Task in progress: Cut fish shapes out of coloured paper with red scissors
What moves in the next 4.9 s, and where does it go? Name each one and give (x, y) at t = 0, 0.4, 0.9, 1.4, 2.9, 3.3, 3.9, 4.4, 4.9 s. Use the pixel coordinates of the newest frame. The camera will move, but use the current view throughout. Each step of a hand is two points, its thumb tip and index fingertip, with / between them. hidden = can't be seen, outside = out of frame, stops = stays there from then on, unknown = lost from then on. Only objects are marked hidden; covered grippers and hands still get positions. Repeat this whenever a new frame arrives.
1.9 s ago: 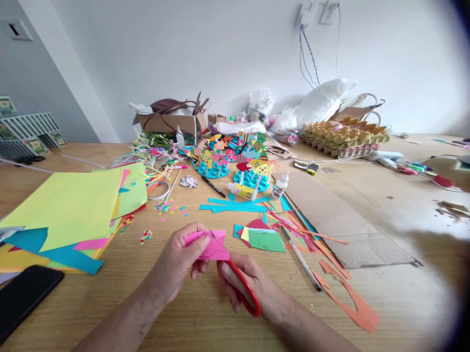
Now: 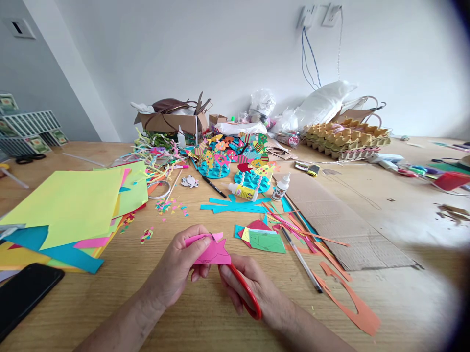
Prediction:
red-handled scissors: (240, 282) (240, 282) (236, 280) (235, 280) (233, 286) (233, 287) (235, 286) (235, 286) (233, 289)
pink paper fish cutout: (209, 249) (206, 251) (204, 252) (204, 255) (196, 263) (196, 263) (199, 261) (196, 263) (190, 267)
left hand: (213, 237)/(210, 252) (212, 239)/(207, 254) (210, 240)/(204, 254) (211, 243)/(203, 257) (206, 250)/(194, 260) (206, 252)/(196, 259) (210, 251)/(199, 259) (209, 255)/(198, 260) (203, 259)/(192, 264)
right hand: (217, 264)/(224, 291) (216, 266)/(222, 292) (213, 270)/(228, 291) (213, 271)/(224, 292) (215, 279)/(232, 295) (216, 279)/(232, 295) (216, 275)/(232, 295) (216, 280)/(234, 297) (213, 285)/(234, 300)

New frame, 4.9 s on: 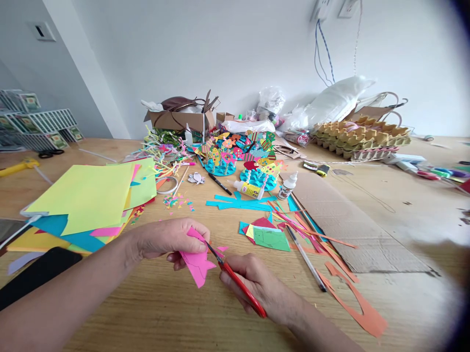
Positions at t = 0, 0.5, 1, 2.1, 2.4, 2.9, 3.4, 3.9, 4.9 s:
red-handled scissors: (236, 281) (244, 265) (243, 266) (245, 267) (243, 268) (244, 268) (244, 268) (244, 270) (240, 272)
pink paper fish cutout: (196, 257) (211, 231) (210, 234) (209, 235) (207, 237) (208, 237) (207, 237) (204, 239) (201, 238)
left hand: (208, 250)/(198, 255) (218, 227)/(218, 235) (223, 225)/(219, 235) (224, 229)/(219, 238) (221, 231)/(217, 238) (222, 231)/(217, 239) (222, 230)/(218, 239) (220, 232)/(215, 240) (216, 236)/(208, 244)
right hand: (218, 275)/(237, 291) (228, 250)/(234, 275) (227, 252)/(232, 277) (228, 251)/(237, 279) (225, 254)/(237, 279) (227, 255)/(236, 280) (227, 255)/(239, 281) (226, 257)/(240, 285) (223, 262)/(237, 285)

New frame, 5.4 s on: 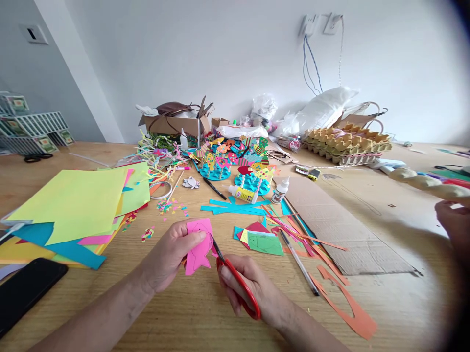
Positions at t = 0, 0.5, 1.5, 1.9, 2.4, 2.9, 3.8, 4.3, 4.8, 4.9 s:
pink paper fish cutout: (199, 245) (203, 248) (204, 247) (202, 248) (202, 250) (199, 251) stops
left hand: (210, 232)/(206, 244) (214, 234)/(209, 247) (214, 234)/(209, 246) (214, 234)/(209, 247) (215, 237)/(208, 250) (214, 238)/(210, 250) (213, 240)/(206, 255) stops

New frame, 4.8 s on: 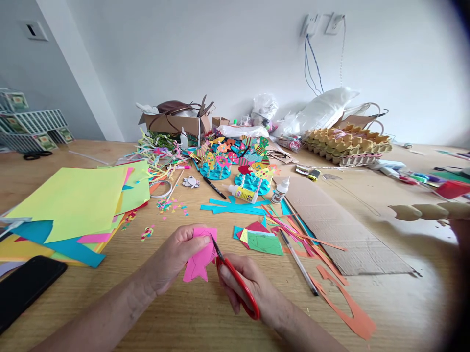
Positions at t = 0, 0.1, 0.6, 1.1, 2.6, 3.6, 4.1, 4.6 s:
red-handled scissors: (236, 277) (236, 277) (235, 276) (234, 276) (249, 248) (256, 237) (260, 236) (250, 244)
pink paper fish cutout: (201, 253) (201, 254) (199, 253) (201, 256) (197, 242) (227, 244) (223, 244) (216, 240)
left hand: (214, 238)/(209, 253) (214, 237)/(209, 253) (214, 237)/(210, 251) (216, 238)/(210, 252) (206, 231)/(203, 238) (225, 240)/(224, 251) (224, 251)/(218, 261) (230, 252)/(221, 267)
right hand: (218, 263)/(230, 289) (219, 262)/(231, 290) (218, 263)/(231, 290) (217, 263)/(227, 289) (237, 233)/(242, 255) (236, 240)/(246, 239) (240, 238)/(248, 237) (231, 245)/(239, 245)

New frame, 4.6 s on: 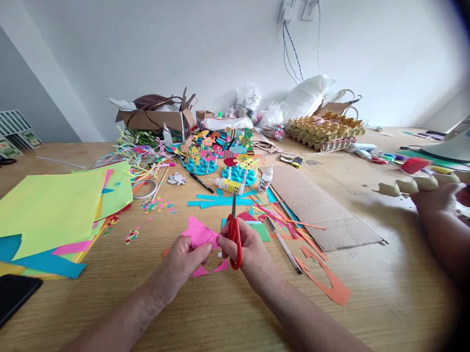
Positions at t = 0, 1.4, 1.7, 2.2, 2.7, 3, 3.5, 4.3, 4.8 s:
red-handled scissors: (234, 235) (218, 265) (219, 266) (218, 265) (218, 266) (217, 265) (218, 264) (220, 265) (222, 263)
pink paper fish cutout: (201, 235) (175, 224) (175, 223) (175, 224) (175, 224) (175, 224) (176, 222) (176, 241) (178, 243)
left hand: (215, 245)/(208, 260) (194, 226)/(198, 233) (193, 226)/(198, 234) (194, 226)/(198, 235) (193, 226)/(198, 235) (193, 226)/(198, 235) (192, 225)/(198, 232) (185, 236)/(188, 237) (192, 230)/(191, 235)
right hand: (215, 237)/(224, 236) (201, 256)/(216, 275) (203, 258)/(215, 276) (203, 258)/(215, 275) (203, 259)/(215, 275) (203, 259)/(214, 275) (203, 256)/(216, 274) (205, 257)/(220, 274) (208, 259)/(220, 272)

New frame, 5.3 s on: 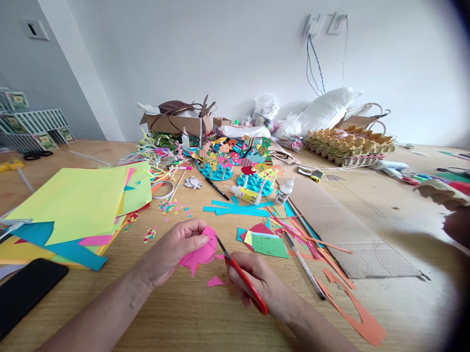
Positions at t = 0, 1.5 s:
pink paper fish cutout: (201, 250) (207, 258)

